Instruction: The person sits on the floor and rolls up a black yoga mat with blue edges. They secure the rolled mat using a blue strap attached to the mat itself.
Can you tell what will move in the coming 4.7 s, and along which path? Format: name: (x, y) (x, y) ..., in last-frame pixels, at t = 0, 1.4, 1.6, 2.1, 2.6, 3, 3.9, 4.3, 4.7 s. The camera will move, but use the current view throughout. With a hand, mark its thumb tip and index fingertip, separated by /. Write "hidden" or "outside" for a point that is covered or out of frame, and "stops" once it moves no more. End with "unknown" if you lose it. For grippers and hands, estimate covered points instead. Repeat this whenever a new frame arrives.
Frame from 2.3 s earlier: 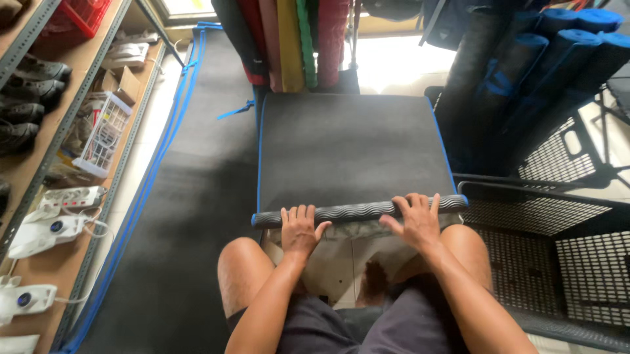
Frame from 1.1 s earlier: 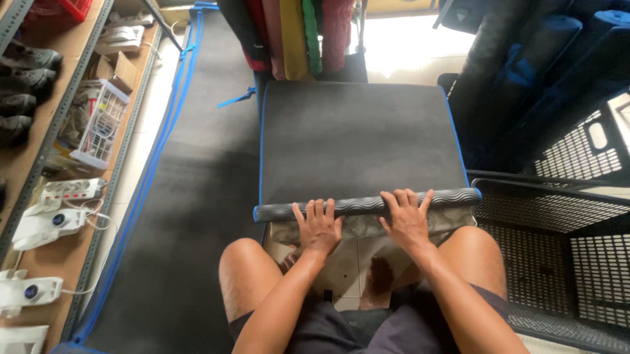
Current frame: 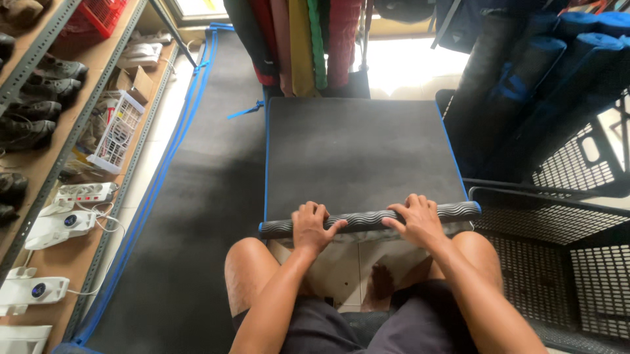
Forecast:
left hand: (345, 224)/(324, 218) (318, 231)/(313, 213) (315, 228)/(302, 215) (308, 227)/(302, 210) (308, 221)/(295, 217) (310, 215)/(294, 214) (287, 211)/(256, 217) (291, 209)/(261, 218) (290, 211)/(264, 220)
right hand: (386, 222)/(391, 210) (416, 218)/(419, 196) (421, 221)/(425, 199) (425, 218)/(424, 195) (421, 219)/(430, 207) (420, 210)/(428, 203) (446, 201)/(459, 194) (446, 201)/(473, 196) (447, 200)/(474, 197)

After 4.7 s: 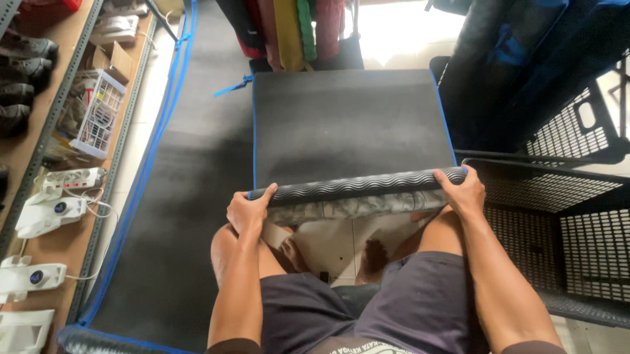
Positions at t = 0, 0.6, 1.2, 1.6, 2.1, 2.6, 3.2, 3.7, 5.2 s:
left hand: (277, 187)/(251, 197) (274, 185)/(249, 197) (274, 185)/(249, 180) (306, 201)/(289, 181) (310, 193)/(293, 179) (317, 205)/(308, 182) (321, 198)/(309, 188) (321, 192)/(309, 184) (342, 194)/(337, 166)
right hand: (438, 170)/(465, 166) (435, 168)/(459, 161) (433, 170)/(441, 168) (411, 172)/(431, 164) (391, 192)/(400, 165) (388, 192)/(392, 170) (381, 186)/(385, 175) (373, 181)/(379, 172) (360, 190)/(360, 163)

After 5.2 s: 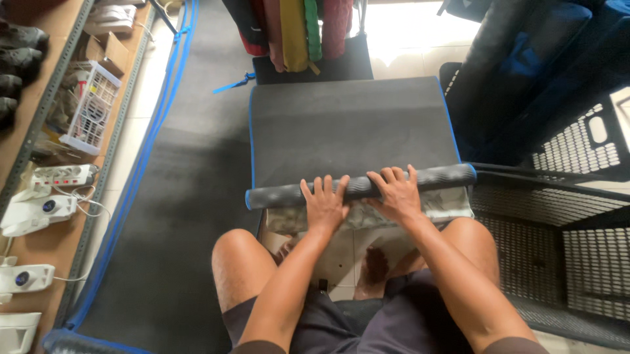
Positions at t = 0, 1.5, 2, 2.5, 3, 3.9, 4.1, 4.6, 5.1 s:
black yoga mat with blue edges: (352, 142) (354, 154) stops
left hand: (348, 206)/(345, 177) (319, 225)/(296, 206) (310, 218)/(296, 202) (309, 222)/(297, 197) (311, 220)/(292, 206) (355, 214)/(342, 195) (353, 223)/(350, 198) (353, 225)/(352, 199) (341, 223)/(340, 196)
right hand: (368, 203)/(369, 175) (392, 223)/(396, 195) (418, 209)/(426, 185) (423, 213)/(428, 184) (418, 211)/(428, 194) (362, 228)/(376, 198) (363, 226)/(373, 197) (371, 225)/(365, 199) (369, 223)/(367, 193)

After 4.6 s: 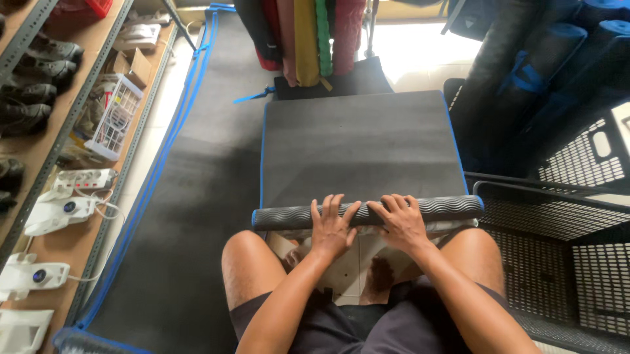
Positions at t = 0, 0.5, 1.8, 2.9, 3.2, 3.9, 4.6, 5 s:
left hand: (358, 229)/(357, 204) (346, 227)/(346, 201) (311, 222)/(296, 202) (309, 224)/(298, 199) (315, 219)/(298, 201) (317, 215)/(300, 199) (344, 223)/(327, 194) (348, 225)/(351, 191)
right hand: (376, 230)/(370, 204) (374, 229)/(372, 199) (367, 216)/(372, 194) (422, 218)/(429, 186) (419, 212)/(429, 192) (399, 218)/(402, 180) (364, 221)/(368, 192) (370, 222)/(369, 192)

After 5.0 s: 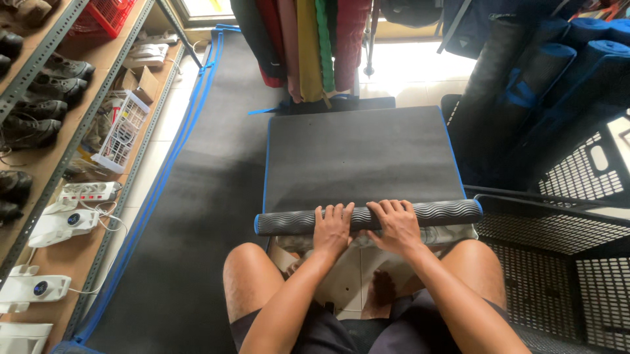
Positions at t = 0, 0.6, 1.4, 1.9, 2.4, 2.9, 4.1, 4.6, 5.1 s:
left hand: (348, 238)/(351, 204) (360, 233)/(350, 216) (362, 230)/(348, 217) (338, 232)/(325, 217) (308, 245)/(297, 218) (314, 230)/(295, 218) (314, 220)/(305, 213) (356, 244)/(351, 206) (356, 234)/(353, 208)
right hand: (370, 235)/(369, 205) (364, 225)/(374, 215) (408, 236)/(409, 203) (413, 232)/(425, 209) (415, 230)/(429, 205) (415, 229)/(429, 208) (371, 241)/(375, 206) (366, 240)/(367, 205) (370, 237)/(370, 206)

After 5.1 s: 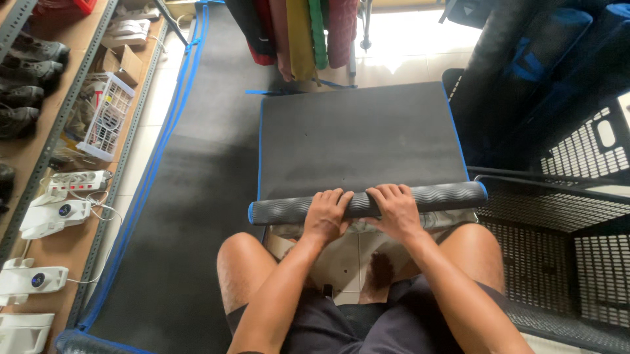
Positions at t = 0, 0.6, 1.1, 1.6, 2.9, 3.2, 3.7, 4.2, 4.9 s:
left hand: (354, 220)/(350, 193) (350, 222)/(337, 198) (321, 223)/(298, 206) (298, 211)/(291, 197) (274, 205)/(246, 213) (286, 214)/(248, 213) (280, 208)/(250, 211) (279, 208)/(251, 206) (281, 202)/(257, 206)
right hand: (368, 223)/(368, 191) (363, 220)/(367, 195) (370, 224)/(379, 196) (432, 195)/(449, 191) (469, 183)/(478, 180) stops

